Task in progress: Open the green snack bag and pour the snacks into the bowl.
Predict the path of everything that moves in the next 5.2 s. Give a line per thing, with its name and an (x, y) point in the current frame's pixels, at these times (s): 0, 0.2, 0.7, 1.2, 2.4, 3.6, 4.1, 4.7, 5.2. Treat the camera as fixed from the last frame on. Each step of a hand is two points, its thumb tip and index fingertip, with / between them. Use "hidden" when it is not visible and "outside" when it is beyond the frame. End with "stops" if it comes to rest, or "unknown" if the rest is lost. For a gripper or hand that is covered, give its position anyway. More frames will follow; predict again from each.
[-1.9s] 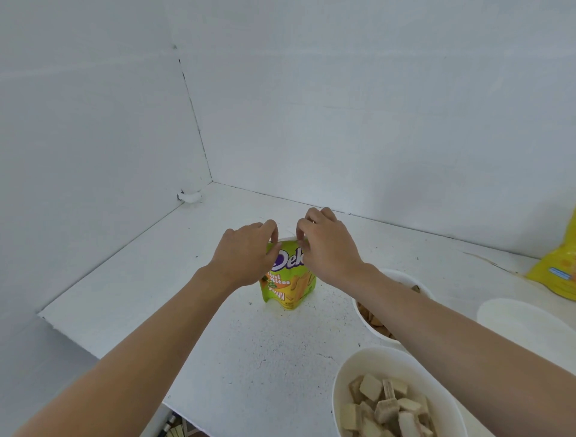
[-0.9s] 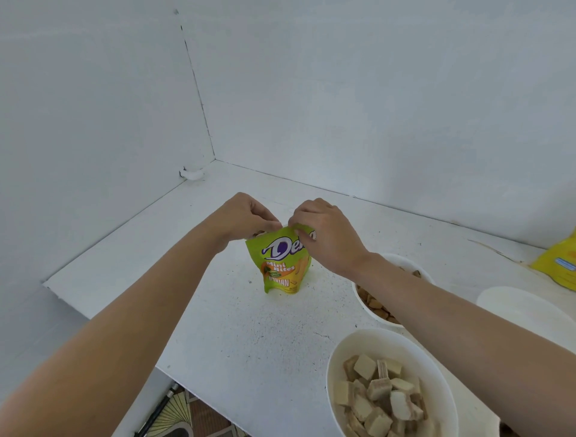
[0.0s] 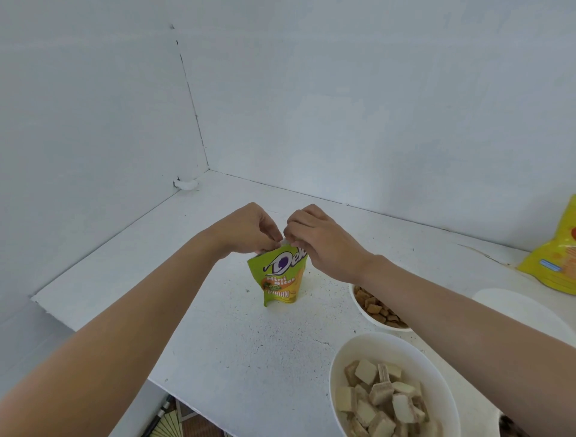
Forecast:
green Deka snack bag: (281, 272) (279, 272) (279, 265) (277, 259) (288, 268) (281, 270) (299, 226) (425, 202) (522, 238)
left hand: (277, 244)/(280, 243) (271, 237)/(271, 238) (280, 243)/(283, 242) (257, 214)/(262, 216) (273, 231)/(285, 236) (254, 251)/(265, 251) (280, 214)/(290, 207) (382, 200)/(393, 196) (484, 241)/(481, 218)
right hand: (299, 238)/(294, 242) (301, 238)/(300, 244) (289, 241)/(289, 236) (286, 246)/(287, 250) (307, 253)/(299, 254) (270, 246)/(251, 251) (295, 175)/(280, 180) (462, 157)/(450, 156) (572, 203)/(575, 197)

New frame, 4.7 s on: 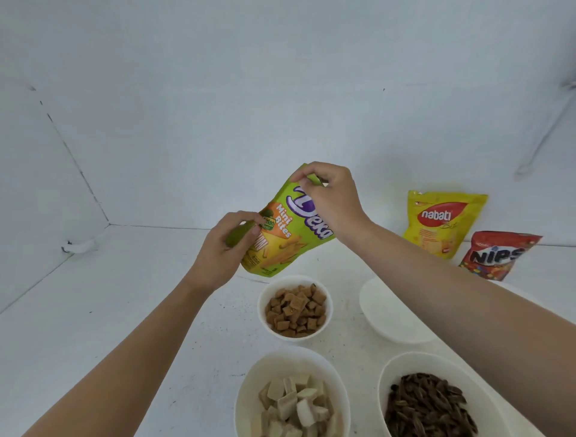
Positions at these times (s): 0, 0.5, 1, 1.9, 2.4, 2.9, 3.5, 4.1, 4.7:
green Deka snack bag: (286, 223) (366, 235) (374, 258) (383, 273) (388, 273) (388, 259) (401, 241) (404, 259) (401, 251)
left hand: (254, 227)/(262, 222) (342, 243)/(337, 225) (351, 257)/(353, 238) (365, 251)/(379, 240) (372, 249)/(386, 238) (386, 235)/(388, 222) (401, 226)/(411, 199) (395, 252)/(418, 222) (399, 237)/(396, 213)
right hand: (304, 182)/(291, 183) (391, 201)/(388, 197) (407, 240)/(405, 238) (412, 276)/(416, 265) (418, 280)/(423, 267) (421, 277)/(425, 263) (428, 260)/(434, 248) (403, 271)/(426, 260) (408, 267)/(402, 254)

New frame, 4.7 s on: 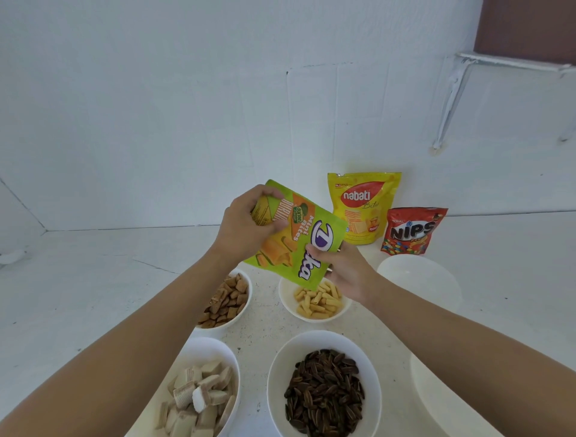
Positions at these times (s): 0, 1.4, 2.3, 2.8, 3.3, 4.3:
green Deka snack bag: (295, 236) (285, 247) (154, 274) outside hidden outside
left hand: (286, 223)/(280, 200) (283, 217)/(282, 225) (108, 232)/(118, 234) outside unknown
right hand: (306, 251)/(307, 238) (306, 215)/(310, 224) (157, 222)/(161, 229) outside outside outside

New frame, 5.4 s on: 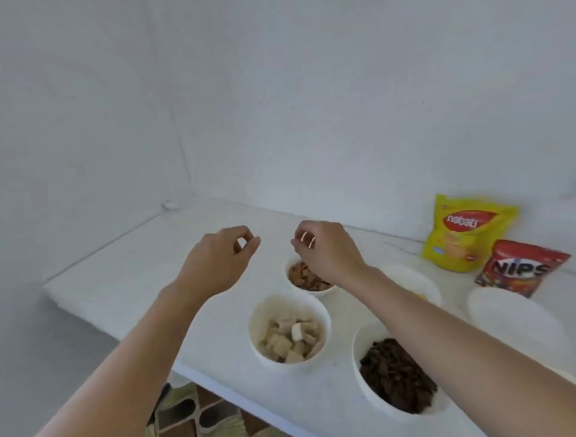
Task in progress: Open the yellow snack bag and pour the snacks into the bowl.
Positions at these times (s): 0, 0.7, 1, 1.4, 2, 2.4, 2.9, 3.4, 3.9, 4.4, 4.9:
yellow Nabati snack bag: (464, 232) (464, 232) (464, 232) (462, 222) (369, 177) (262, 200) (224, 246) stops
left hand: (257, 237)/(253, 252) (467, 189)/(459, 194) (461, 192)/(455, 188) (451, 187)/(450, 191) (351, 135)/(350, 139) (243, 160)/(243, 164) (212, 210)/(214, 213) (212, 210)/(213, 212) (213, 213)/(215, 212) stops
right hand: (294, 239)/(297, 245) (498, 191)/(496, 196) (487, 200)/(487, 197) (485, 193)/(480, 192) (384, 138)/(382, 138) (273, 163)/(272, 163) (230, 211)/(230, 212) (228, 210)/(229, 212) (228, 212)/(226, 212) (229, 217)/(229, 216) (230, 216)/(229, 217)

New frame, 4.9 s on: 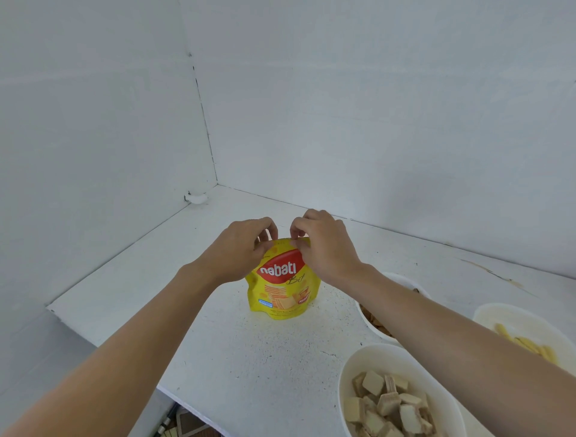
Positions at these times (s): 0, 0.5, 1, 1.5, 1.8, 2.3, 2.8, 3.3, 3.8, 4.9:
yellow Nabati snack bag: (283, 278) (282, 280) (281, 280) (280, 281) (283, 284) (285, 289) (286, 290) (295, 290) (290, 291) (286, 284)
left hand: (271, 239)/(275, 239) (270, 240)/(269, 240) (267, 242)/(268, 243) (266, 243)/(268, 244) (276, 239)/(278, 243) (284, 236)/(285, 241) (282, 240)/(283, 253) (290, 251)/(294, 257) (286, 256)/(293, 257) (275, 247)/(267, 260)
right hand: (294, 238)/(293, 240) (296, 239)/(292, 242) (301, 243)/(292, 243) (291, 239)/(293, 242) (293, 237)/(293, 240) (286, 234)/(291, 236) (289, 236)/(296, 238) (290, 246)/(307, 251) (295, 257)/(292, 260) (297, 249)/(299, 259)

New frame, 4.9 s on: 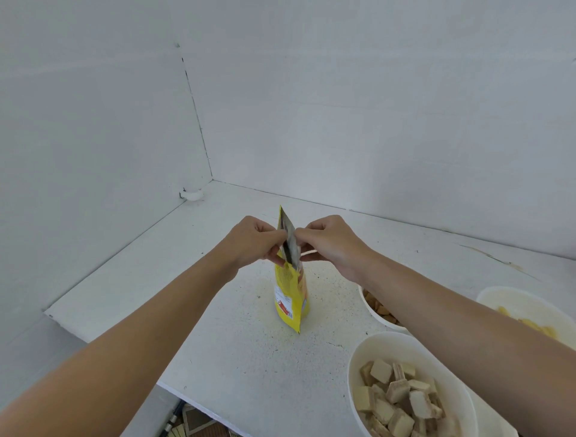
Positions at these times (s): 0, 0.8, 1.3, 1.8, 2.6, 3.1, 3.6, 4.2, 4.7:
yellow Nabati snack bag: (290, 278) (296, 286) (299, 288) (290, 278) (295, 287) (284, 283) (287, 272) (282, 273) (282, 274)
left hand: (277, 240)/(270, 254) (281, 249)/(273, 249) (284, 253)/(283, 245) (262, 232)/(268, 236) (267, 247)/(271, 238) (266, 239)/(285, 226) (250, 227)/(264, 234) (251, 226)/(257, 226) (245, 258)/(262, 252)
right hand: (300, 241)/(302, 252) (292, 250)/(299, 252) (293, 245)/(291, 240) (313, 238)/(297, 240) (320, 252)/(308, 259) (285, 269)/(299, 269) (306, 254)/(308, 252) (296, 255)/(297, 249) (288, 257)/(244, 243)

